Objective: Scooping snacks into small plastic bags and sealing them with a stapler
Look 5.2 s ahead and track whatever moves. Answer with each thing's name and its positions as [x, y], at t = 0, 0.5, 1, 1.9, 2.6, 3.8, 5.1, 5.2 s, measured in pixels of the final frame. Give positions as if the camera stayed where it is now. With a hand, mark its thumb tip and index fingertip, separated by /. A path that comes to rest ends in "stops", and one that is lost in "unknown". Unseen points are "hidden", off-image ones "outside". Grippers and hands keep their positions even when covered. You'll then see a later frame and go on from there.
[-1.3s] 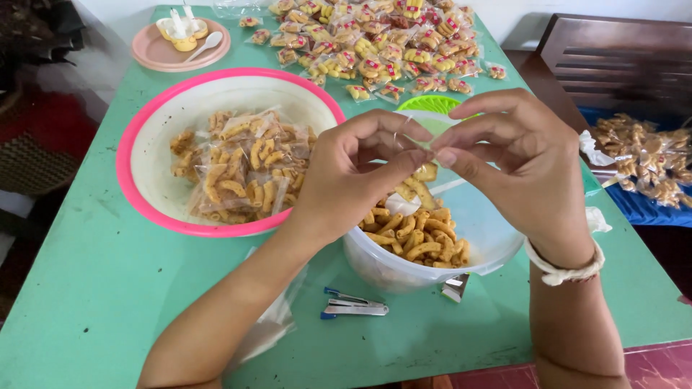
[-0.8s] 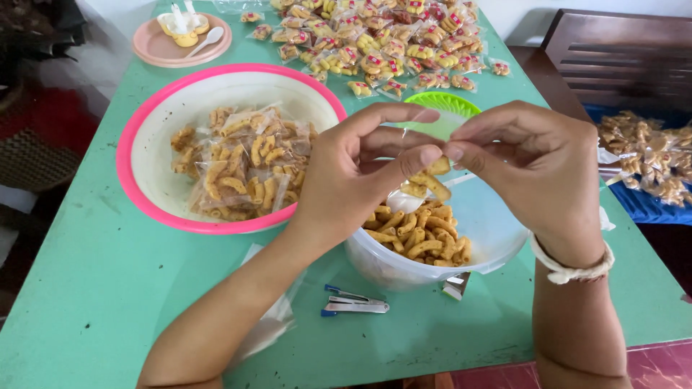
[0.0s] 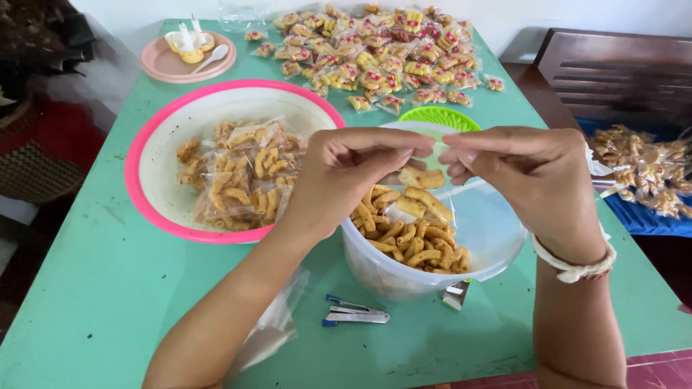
small clear plastic bag of snacks: [424, 188] [424, 179] [428, 195] [441, 194] [442, 185] [414, 176] [405, 169] [404, 171]
small blue and silver stapler: [356, 312] [356, 312] [356, 312] [356, 312] [356, 312] [356, 312] [337, 311] [334, 325]
left hand: [409, 151]/[430, 146] [416, 155]/[430, 136] [417, 174]/[424, 161] [406, 157]/[435, 151] [422, 166]/[442, 151] [415, 167]/[408, 106] [412, 180]/[417, 167] [412, 180]/[418, 168]
right hand: [467, 150]/[450, 136] [442, 167]/[437, 148] [450, 163]/[444, 161] [464, 160]/[456, 158] [455, 165]/[457, 140] [444, 160]/[447, 149] [332, 326]/[321, 310] [340, 329]/[313, 317]

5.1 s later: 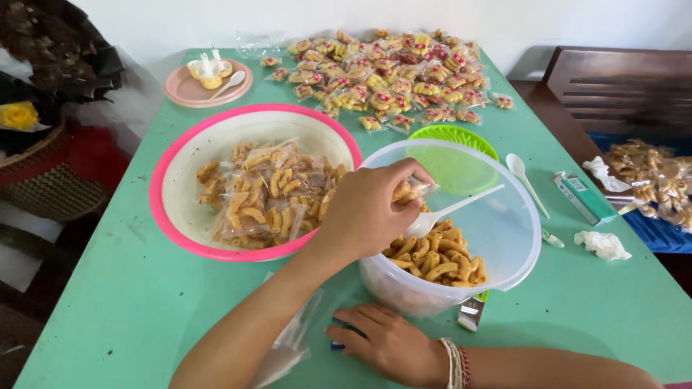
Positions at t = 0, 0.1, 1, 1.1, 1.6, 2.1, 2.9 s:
small clear plastic bag of snacks: [411, 191] [410, 193] [387, 173] [387, 173] [388, 166] [403, 137] [398, 133]
small blue and silver stapler: [346, 333] [342, 347] [455, 175] [443, 176] [445, 161] [456, 135] [433, 172]
left hand: [418, 202]/[423, 189] [417, 201]/[424, 190] [418, 182]/[408, 126] [414, 180]/[403, 125] [416, 182]/[402, 126] [400, 176]/[403, 124] [393, 163]/[387, 123]
right hand: [341, 348]/[330, 331] [349, 351]/[322, 338] [450, 199]/[438, 147] [438, 201]/[426, 153] [438, 168]/[433, 139] [450, 146]/[453, 123] [430, 180]/[421, 161]

